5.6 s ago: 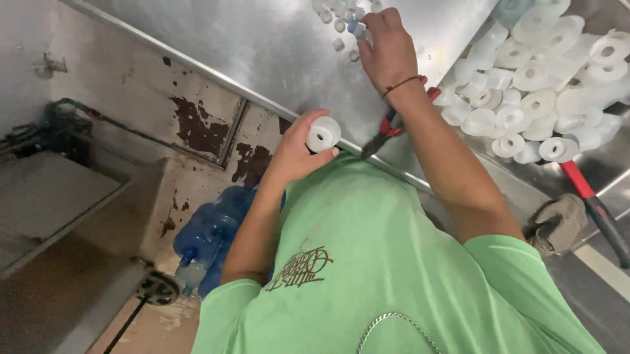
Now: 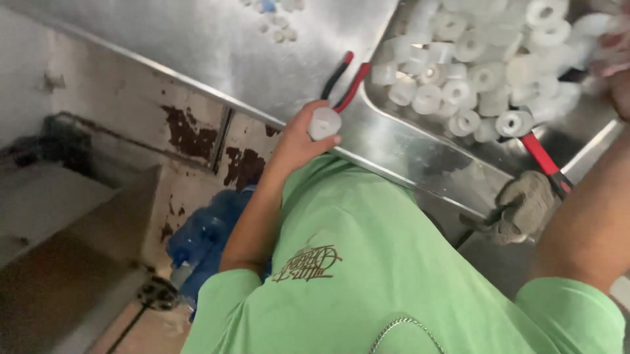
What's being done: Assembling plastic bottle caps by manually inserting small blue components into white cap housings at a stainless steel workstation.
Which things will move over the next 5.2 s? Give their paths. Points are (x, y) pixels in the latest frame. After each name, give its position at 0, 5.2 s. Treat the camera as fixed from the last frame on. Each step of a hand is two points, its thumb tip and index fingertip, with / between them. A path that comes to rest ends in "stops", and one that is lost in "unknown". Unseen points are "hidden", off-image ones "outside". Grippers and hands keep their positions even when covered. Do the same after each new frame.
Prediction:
white plastic bottle cap: (324, 124) (280, 124)
left hand: (337, 139)/(324, 103) (296, 136)/(280, 102)

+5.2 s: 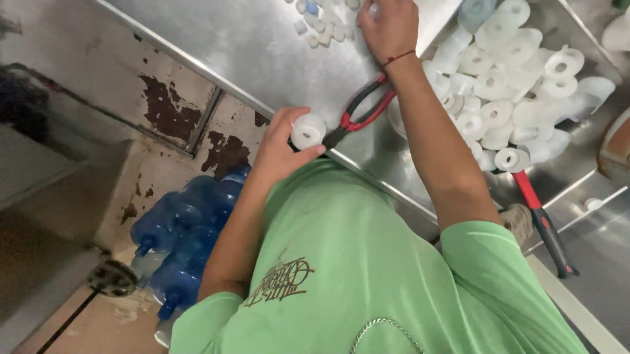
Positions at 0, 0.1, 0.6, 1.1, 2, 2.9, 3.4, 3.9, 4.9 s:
white plastic bottle cap: (307, 133) (288, 125) (255, 82) (272, 28) (320, 90) hidden hidden hidden hidden
white plastic bottle cap: hidden hidden hidden hidden hidden (422, 108) (410, 95) (268, 65) (280, 56)
handful of small plastic plugs: hidden (352, 2) (330, 6) hidden hidden hidden hidden hidden hidden
small white plastic plug: hidden hidden outside (369, 85) hidden hidden hidden hidden hidden
left hand: (322, 147)/(310, 110) (304, 142)/(290, 106) (267, 100)/(259, 61) (281, 44)/(275, 21) (327, 75)/(327, 87) (338, 99)/(339, 67) (376, 129)/(391, 83) (290, 77)/(260, 40) (269, 24)/(288, 56)

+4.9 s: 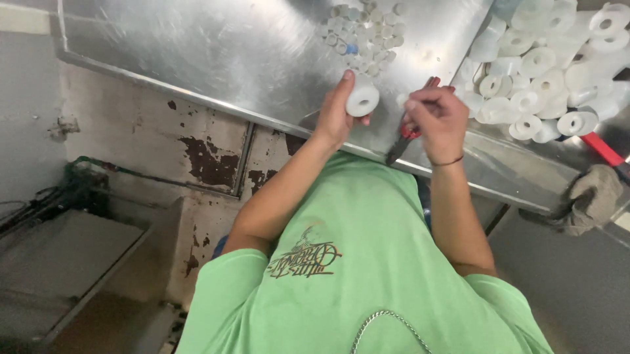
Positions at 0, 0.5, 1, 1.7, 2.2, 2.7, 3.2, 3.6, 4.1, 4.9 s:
white plastic bottle cap: (362, 98) (380, 123) (402, 145) hidden hidden hidden hidden hidden hidden hidden
white plastic bottle cap: hidden hidden hidden hidden hidden (443, 155) (337, 144) (326, 95) (316, 87) outside
small white plastic plug: hidden hidden hidden hidden hidden hidden (392, 20) (337, 103) hidden hidden
left hand: (352, 75)/(366, 96) (379, 103)/(382, 132) (392, 125)/(392, 138) (535, 11)/outside (462, 194)/(442, 157) (447, 171)/(428, 127) (355, 140)/(341, 121) (325, 68)/(337, 87) (323, 72)/(332, 89) (361, 29)/outside
right hand: (410, 101)/(413, 95) (381, 133)/(386, 101) (403, 149)/(404, 126) (501, 175)/(498, 162) (512, 69)/(519, 50) (453, 138)/(446, 133) (390, 28)/(392, 16) (344, 107)/(348, 98) (322, 93)/(317, 67) (406, 121)/(411, 105)

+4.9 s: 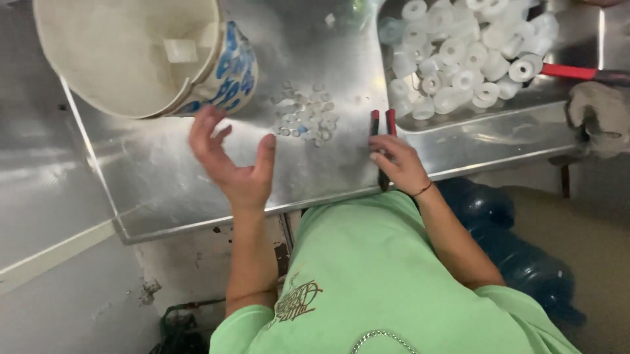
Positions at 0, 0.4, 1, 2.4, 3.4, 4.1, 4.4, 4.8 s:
white plastic bottle cap: hidden hidden (450, 73) (308, 141) (183, 109) hidden hidden hidden
white plastic bottle cap: hidden hidden hidden hidden hidden (430, 52) (371, 140) (308, 185)
left hand: (270, 139)/(215, 121) (399, 175)/(390, 159) (403, 145)/(394, 133) (302, 131)/(308, 145) (226, 115)/(120, 135) (426, 153)/(413, 137) (395, 141)/(355, 122) (326, 179)/(301, 176)
right hand: (373, 153)/(371, 139) (421, 77)/(431, 55) (441, 74)/(443, 68) (305, 153)/(307, 149) (362, 145)/(359, 125) (438, 52)/(434, 59) (375, 114)/(381, 123) (301, 80)/(297, 75)

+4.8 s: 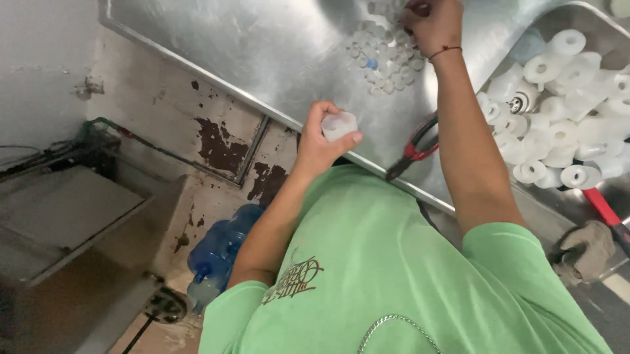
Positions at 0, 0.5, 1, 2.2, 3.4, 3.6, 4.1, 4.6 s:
white plastic bottle cap: (339, 127) (337, 92) (322, 99) hidden hidden hidden hidden hidden
white plastic bottle cap: hidden hidden hidden (530, 91) (339, 87) (353, 88) (354, 92) hidden
small white plastic plug: (406, 14) (337, 101) hidden hidden hidden hidden hidden hidden
left hand: (360, 136)/(337, 114) (335, 64)/(343, 85) (323, 80)/(336, 96) (440, 167)/(432, 159) (319, 57)/(349, 75) (344, 57)/(360, 86) (348, 74)/(354, 87) outside
right hand: (408, 16)/(409, 7) (333, 104)/(351, 91) (309, 97)/(318, 80) (525, 88)/(525, 81) (347, 110)/(356, 103) (347, 107)/(376, 91) (357, 96)/(360, 74) (428, 153)/(432, 142)

